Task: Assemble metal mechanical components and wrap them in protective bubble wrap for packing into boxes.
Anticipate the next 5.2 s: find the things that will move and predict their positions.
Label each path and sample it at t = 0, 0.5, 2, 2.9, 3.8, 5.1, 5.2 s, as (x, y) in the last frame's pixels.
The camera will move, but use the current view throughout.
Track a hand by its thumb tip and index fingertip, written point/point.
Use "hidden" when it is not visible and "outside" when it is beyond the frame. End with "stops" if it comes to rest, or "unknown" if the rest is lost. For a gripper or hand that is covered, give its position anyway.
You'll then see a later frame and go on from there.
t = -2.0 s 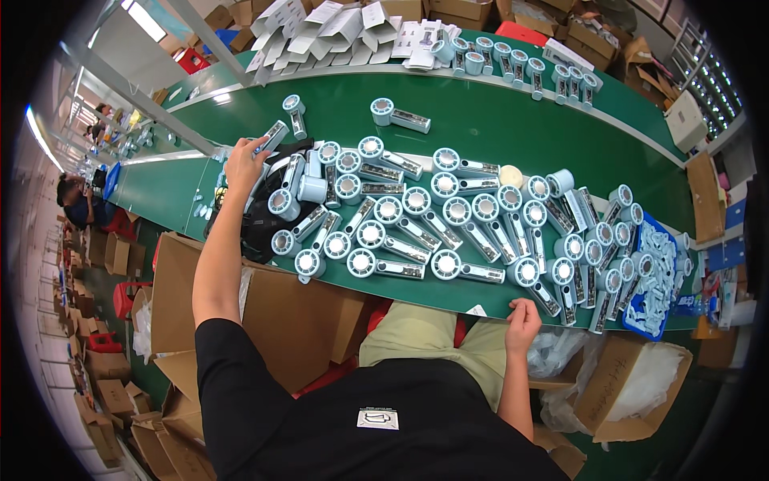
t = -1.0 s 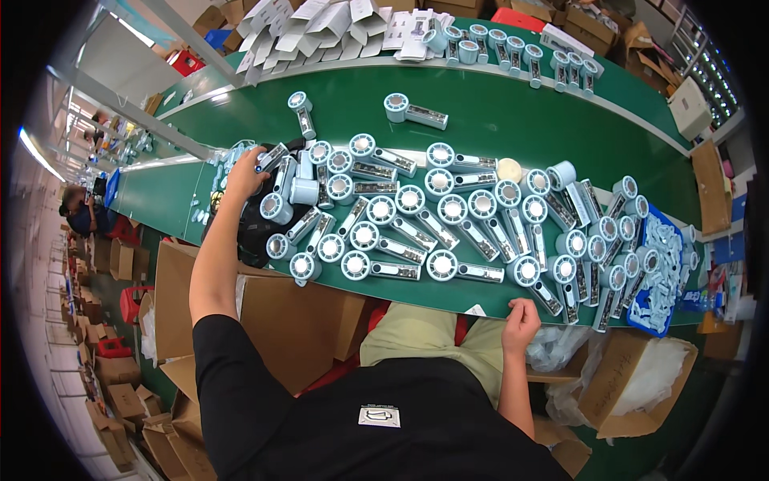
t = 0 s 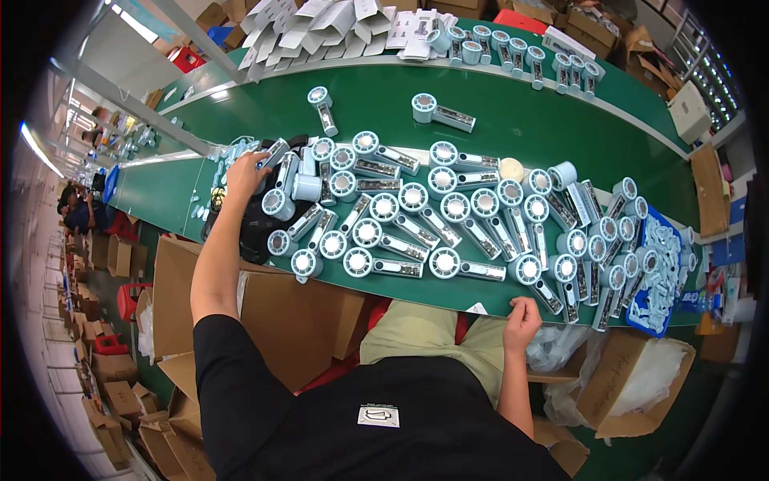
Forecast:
light blue handheld fan: (272, 155) (269, 154) (259, 178) hidden hidden hidden hidden
light blue handheld fan: (323, 109) (323, 109) (241, 174) hidden hidden hidden hidden
light blue handheld fan: (441, 113) (441, 113) (441, 113) (441, 113) (455, 312) (471, 306) (471, 307)
small light blue cover plate: hidden hidden hidden hidden (660, 271) (478, 302) (477, 303)
left hand: (267, 168)/(267, 153) (266, 172)/(262, 153) (231, 182)/(227, 167) (495, 122)/(497, 95) (439, 311)/(442, 292) (463, 307)/(472, 295) (463, 307)/(473, 295)

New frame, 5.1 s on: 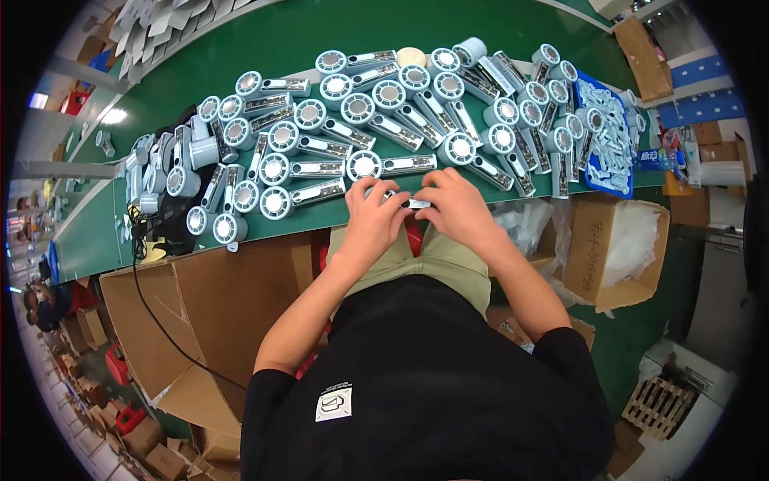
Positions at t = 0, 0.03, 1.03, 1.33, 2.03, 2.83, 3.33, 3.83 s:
light blue handheld fan: (406, 202) (406, 203) (397, 207) (413, 230) (412, 241) (533, 169) (601, 166) (586, 175)
light blue handheld fan: (589, 135) (589, 135) (589, 135) (589, 135) (589, 135) (589, 135) (589, 135) (601, 77)
left hand: (404, 214)/(409, 196) (404, 214)/(410, 197) (396, 220)/(405, 196) (433, 257)/(430, 220) (416, 245)/(413, 210) (360, 203)/(358, 179) (572, 123)/(580, 110) (610, 62)/(591, 39)
right hand: (425, 207)/(422, 200) (426, 207)/(423, 201) (423, 209)/(421, 203) (449, 223)/(436, 220) (457, 220)/(445, 220) (535, 194)/(555, 179) (595, 184)/(605, 184) (582, 198)/(593, 191)

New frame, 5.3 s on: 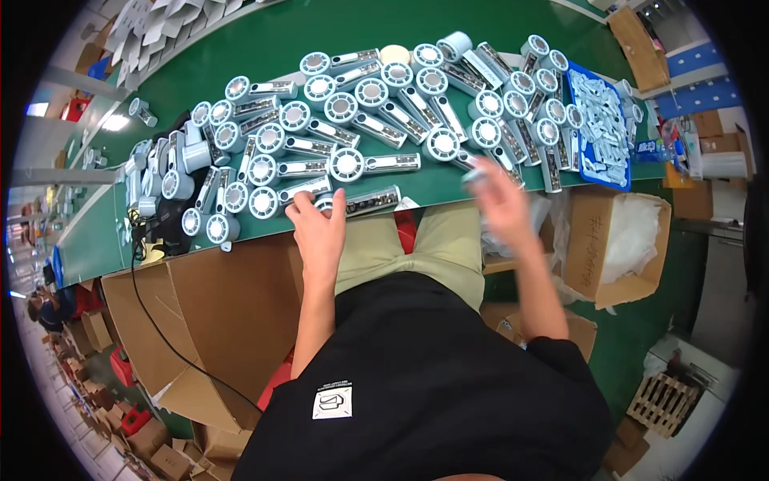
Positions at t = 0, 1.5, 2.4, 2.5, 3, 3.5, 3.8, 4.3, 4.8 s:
light blue handheld fan: (351, 203) (392, 197) (396, 198) (396, 207) (398, 202) (403, 200) (397, 204) (401, 238) (410, 229)
small light blue cover plate: (473, 177) (405, 192) (405, 196) (406, 204) (408, 200) (415, 204) (406, 203) hidden hidden
left hand: (340, 199)/(317, 200) (398, 201)/(396, 187) (401, 209)/(401, 195) (399, 212)/(400, 199) (397, 213)/(399, 203) (401, 210)/(406, 201) (398, 209)/(403, 199) (408, 238)/(398, 211) (414, 237)/(409, 208)
right hand: (479, 195)/(472, 165) (414, 192)/(406, 185) (421, 198)/(409, 189) (417, 199)/(406, 191) (415, 205)/(409, 197) (415, 202)/(410, 197) (412, 204)/(406, 198) (438, 226)/(430, 221) (445, 217)/(433, 207)

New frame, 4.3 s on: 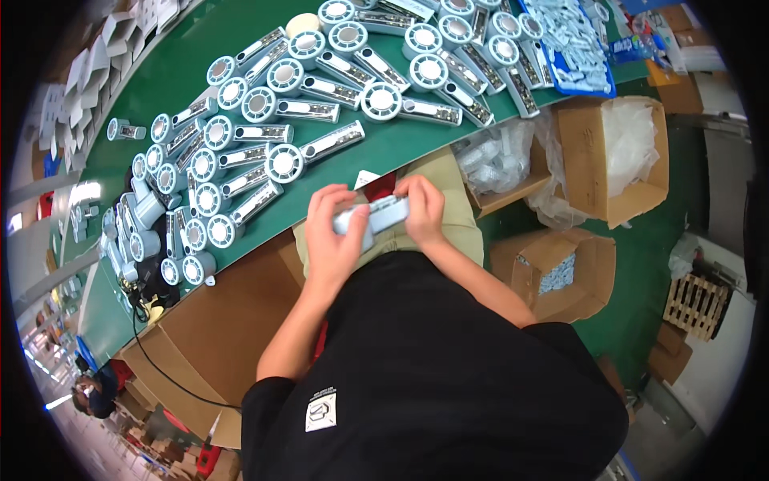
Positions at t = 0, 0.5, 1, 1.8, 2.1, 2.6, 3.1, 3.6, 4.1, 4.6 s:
light blue handheld fan: (370, 218) (379, 201) (402, 221) (128, 232) hidden hidden hidden hidden hidden hidden
light blue handheld fan: (125, 130) (125, 130) (125, 130) (125, 130) (125, 130) (137, 65) (344, 182) (347, 181) (351, 179) (358, 186)
small light blue cover plate: hidden hidden hidden hidden hidden (557, 46) (557, 34) (353, 179) (358, 178) (362, 185)
left hand: (374, 219)/(354, 193) (384, 213)/(364, 186) (397, 236)/(394, 206) (124, 237)/(121, 238) (138, 122)/(139, 101) (134, 89)/(130, 60) (344, 197)/(340, 169) (350, 192)/(342, 172) (353, 192)/(350, 177) (353, 202)/(348, 179)
right hand: (406, 192)/(396, 189) (414, 177)/(398, 171) (452, 191)/(442, 187) (388, 143)/(377, 139) (397, 166)/(386, 162) (560, 46)/(561, 38) (544, 38)/(546, 29) (372, 180)/(359, 168) (372, 181)/(365, 171) (380, 177)/(378, 176)

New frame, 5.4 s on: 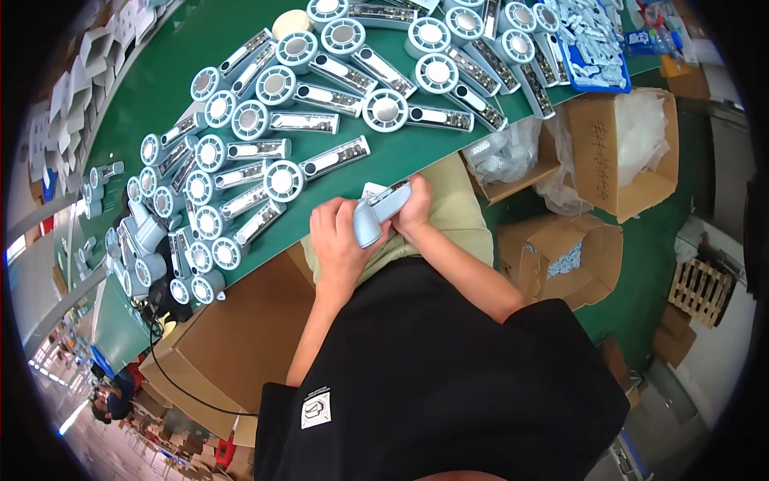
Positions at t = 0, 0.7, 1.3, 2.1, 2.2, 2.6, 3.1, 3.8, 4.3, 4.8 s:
light blue handheld fan: (380, 210) (368, 203) (352, 161) (345, 175) stops
light blue handheld fan: (357, 12) (357, 12) (357, 12) (357, 12) (367, 9) outside (356, 234) (310, 232) (320, 234) (303, 243)
small light blue cover plate: (372, 198) (374, 200) (360, 157) (357, 168) stops
small light blue cover plate: hidden hidden hidden (598, 41) (594, 71) (505, 133) (414, 186) (335, 216) (345, 222) (324, 232)
left hand: (381, 223)/(356, 201) (360, 227)/(355, 213) (347, 188)/(353, 184) (333, 17)/(322, 13) (340, 14)/(334, 6) outside (347, 247)/(324, 232) (329, 226)/(315, 211) (338, 229)/(331, 216) (324, 241)/(317, 230)
right hand: (411, 176)/(395, 175) (386, 198)/(387, 176) (494, 65)/(491, 47) (595, 45)/(596, 35) (593, 75)/(598, 68) (515, 138)/(519, 119) (423, 191)/(415, 175) (348, 221)/(333, 217) (355, 222)/(343, 216) (337, 237)/(326, 228)

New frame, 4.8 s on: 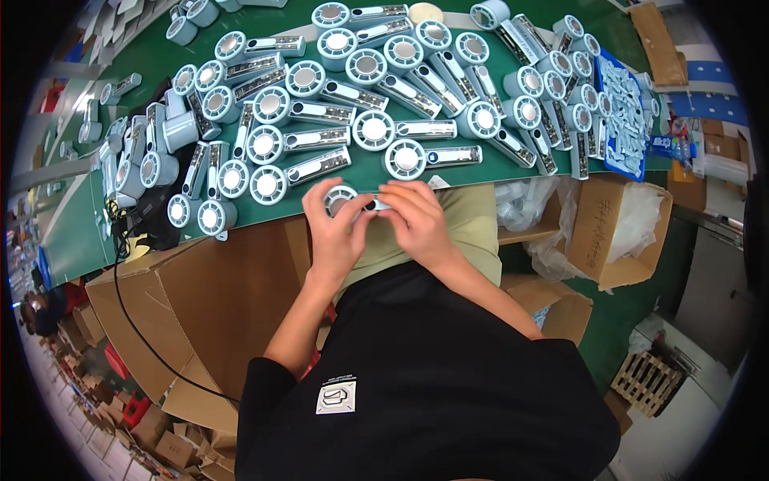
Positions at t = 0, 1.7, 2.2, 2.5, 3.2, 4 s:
light blue handheld fan: (365, 203) (388, 220) (387, 224) (386, 216) (431, 256) (109, 168)
left hand: (371, 213)/(373, 200) (394, 241)/(371, 201) (391, 231)/(371, 202) (389, 229)/(375, 200) (415, 285)/(426, 246) (118, 181)/(107, 178)
right hand: (387, 214)/(383, 200) (423, 194)/(403, 194) (424, 195)/(410, 183) (422, 194)/(410, 181) (473, 225)/(456, 224) unknown

